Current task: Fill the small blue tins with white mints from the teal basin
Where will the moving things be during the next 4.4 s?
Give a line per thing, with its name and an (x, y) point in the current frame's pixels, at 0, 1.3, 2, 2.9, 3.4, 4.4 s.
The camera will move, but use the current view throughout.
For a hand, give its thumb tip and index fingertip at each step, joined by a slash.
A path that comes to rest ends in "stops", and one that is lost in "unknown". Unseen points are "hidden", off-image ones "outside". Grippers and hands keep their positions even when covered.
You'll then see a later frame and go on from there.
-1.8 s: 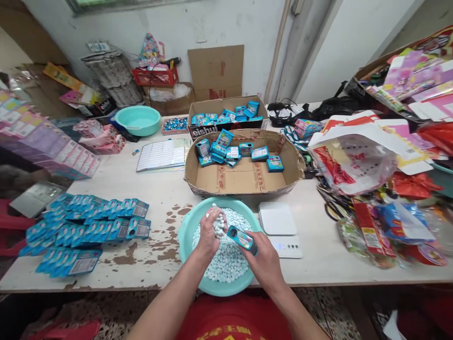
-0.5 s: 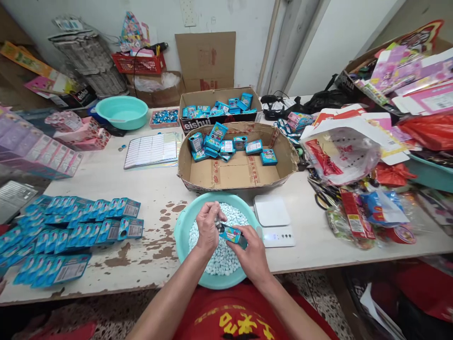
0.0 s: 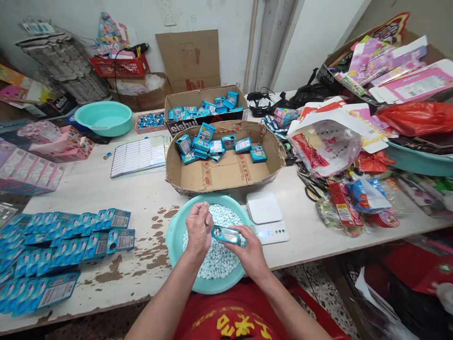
small blue tin: (228, 236) (273, 203) stops
small blue tin: (205, 137) (221, 151) (240, 162) (240, 237) (224, 240) (226, 242)
left hand: (209, 202)/(206, 209) (221, 161)/(216, 157) (230, 174)/(226, 164) (217, 222)/(214, 227) (209, 213)/(210, 219) (207, 221)/(204, 217)
right hand: (227, 240)/(229, 229) (291, 210)/(291, 208) (276, 223)/(281, 213) (232, 243)/(237, 234) (221, 242)/(220, 232) (224, 242)/(227, 228)

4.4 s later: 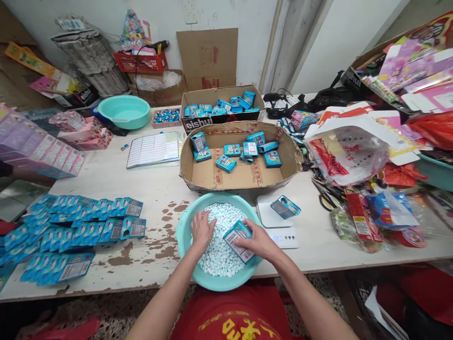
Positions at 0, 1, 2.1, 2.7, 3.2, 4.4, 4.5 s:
left hand: (217, 219)/(214, 214) (221, 213)/(220, 216) (227, 204)/(228, 216) (232, 205)/(234, 211) (239, 222)/(235, 218) (218, 201)/(221, 217) (220, 201)/(223, 214)
right hand: (234, 241)/(238, 227) (234, 244)/(234, 235) (235, 240)/(236, 229) (236, 238)/(238, 227) (243, 248)/(248, 236) (231, 242)/(235, 233) (232, 241)/(236, 232)

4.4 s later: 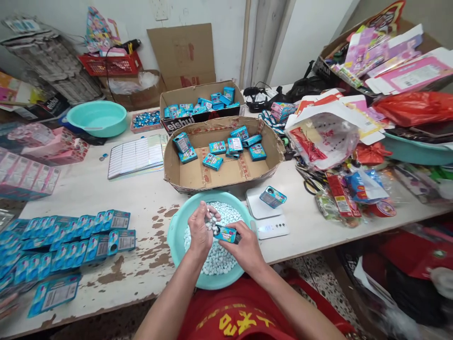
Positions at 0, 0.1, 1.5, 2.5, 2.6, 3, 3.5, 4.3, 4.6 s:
small blue tin: (273, 197) (273, 197) (273, 197) (277, 196) (278, 196) (170, 198) (140, 222) stops
small blue tin: (226, 234) (226, 233) (235, 233) (310, 229) (313, 219) (273, 195) stops
small blue tin: (212, 161) (212, 161) (212, 161) (212, 161) (212, 161) (212, 161) (212, 161) (246, 227) (265, 251)
left hand: (203, 201)/(208, 216) (205, 201)/(210, 213) (217, 202)/(218, 210) (270, 198)/(278, 187) (277, 198)/(282, 191) (174, 198)/(160, 191) (165, 177)/(152, 171) (247, 238)/(258, 202) (257, 262)/(258, 222)
right hand: (222, 239)/(225, 230) (223, 238)/(226, 228) (228, 239)/(232, 227) (307, 234)/(310, 227) (309, 222)/(313, 217) (272, 197)/(276, 194) (299, 203)/(308, 198) (276, 199)/(248, 200) (278, 222)/(252, 227)

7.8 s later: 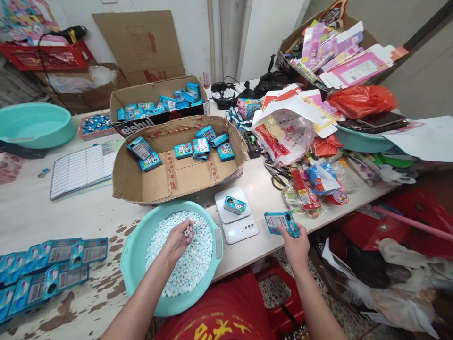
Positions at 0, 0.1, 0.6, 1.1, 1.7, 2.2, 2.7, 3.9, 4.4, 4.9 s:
small blue tin: (235, 205) (235, 205) (236, 205) (101, 245) (94, 269) stops
small blue tin: (282, 224) (287, 230) (288, 252) (269, 246) (245, 254) (199, 256) (184, 258) (183, 254) (184, 256) (193, 250)
left hand: (190, 219)/(194, 222) (195, 217)/(197, 219) (230, 207)/(228, 203) (85, 264)/(82, 270) (177, 241)/(176, 238) (182, 241)/(184, 246) (154, 238)/(156, 240) (158, 228)/(164, 234) (155, 226)/(161, 229) (199, 254)/(194, 251)
right hand: (279, 224)/(288, 223) (286, 231)/(296, 230) (288, 251)/(295, 250) (271, 245)/(277, 242) (244, 254)/(252, 242) (191, 261)/(199, 249) (180, 266)/(179, 254) (178, 260)/(178, 248) (180, 264)/(183, 249) (187, 256)/(192, 242)

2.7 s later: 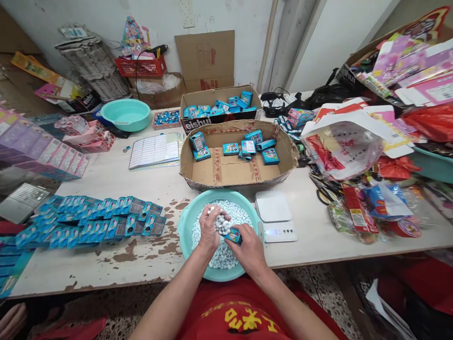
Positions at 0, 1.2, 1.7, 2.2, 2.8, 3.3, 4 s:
small blue tin: (233, 234) (235, 229) (238, 230) (245, 228) (232, 231) (235, 228) (236, 224)
left hand: (220, 207)/(218, 210) (226, 199)/(228, 206) (223, 197)/(223, 202) (241, 238)/(236, 234) (219, 204)/(217, 209) (221, 195)/(221, 210) (220, 191)/(223, 207)
right hand: (230, 239)/(230, 229) (231, 233)/(233, 223) (236, 234)/(239, 224) (241, 230)/(245, 221) (230, 233)/(231, 224) (233, 232)/(234, 223) (233, 229)/(235, 218)

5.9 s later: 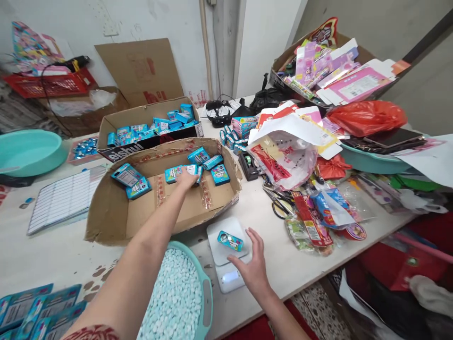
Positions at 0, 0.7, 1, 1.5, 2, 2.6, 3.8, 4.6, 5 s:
right hand: (232, 252)/(244, 232) (184, 315)/(193, 280) outside/(224, 299) outside/(180, 316) outside/(156, 324) outside/(156, 326) outside/(157, 324) outside/(177, 314) (172, 333)/(177, 311)

